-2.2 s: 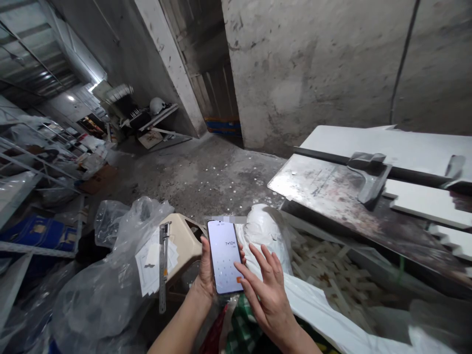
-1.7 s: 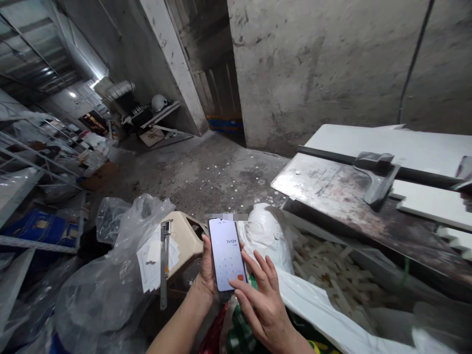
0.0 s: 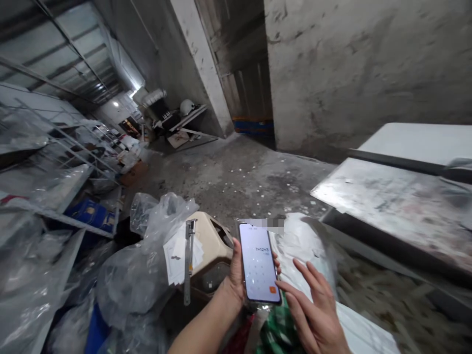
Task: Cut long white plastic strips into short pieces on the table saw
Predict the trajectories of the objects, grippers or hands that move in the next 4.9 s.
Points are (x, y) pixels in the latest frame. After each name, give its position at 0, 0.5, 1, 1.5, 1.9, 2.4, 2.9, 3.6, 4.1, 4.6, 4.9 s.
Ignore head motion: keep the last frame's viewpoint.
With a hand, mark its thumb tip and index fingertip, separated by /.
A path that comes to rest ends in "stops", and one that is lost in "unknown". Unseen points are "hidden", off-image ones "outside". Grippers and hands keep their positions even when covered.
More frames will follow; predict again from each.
right hand: (291, 297)/(277, 283) (292, 299)/(276, 282) (289, 299)/(271, 284) (273, 305)/(258, 289) (267, 302)/(253, 286) (278, 302)/(262, 286) (292, 298)/(275, 285) (269, 303)/(255, 286) (275, 300)/(260, 284) (294, 299)/(278, 285) (290, 298)/(274, 284)

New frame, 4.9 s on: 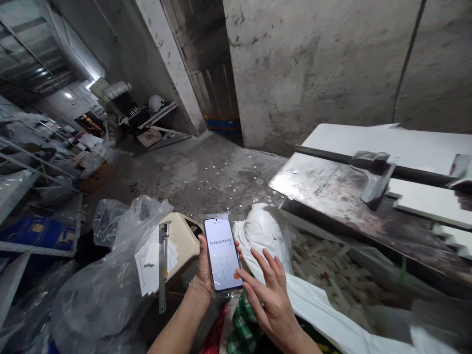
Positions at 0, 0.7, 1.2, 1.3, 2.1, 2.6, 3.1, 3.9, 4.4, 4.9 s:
right hand: (251, 281)/(237, 271) (237, 287)/(225, 276) (251, 284)/(237, 272) (254, 283)/(240, 270) (253, 281)/(238, 271) (240, 288)/(226, 276) (241, 284)/(228, 273) (252, 282)/(238, 270) (251, 281)/(238, 271) (239, 286)/(225, 275)

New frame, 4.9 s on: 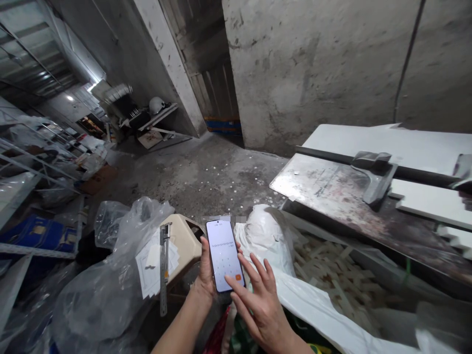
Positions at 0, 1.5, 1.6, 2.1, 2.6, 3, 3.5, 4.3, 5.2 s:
right hand: (240, 289)/(227, 277) (256, 283)/(243, 272) (254, 286)/(241, 275) (246, 275)/(235, 260) (237, 274)/(227, 259) (244, 291)/(231, 283) (236, 290)/(224, 279) (252, 284)/(239, 273) (249, 280)/(236, 266)

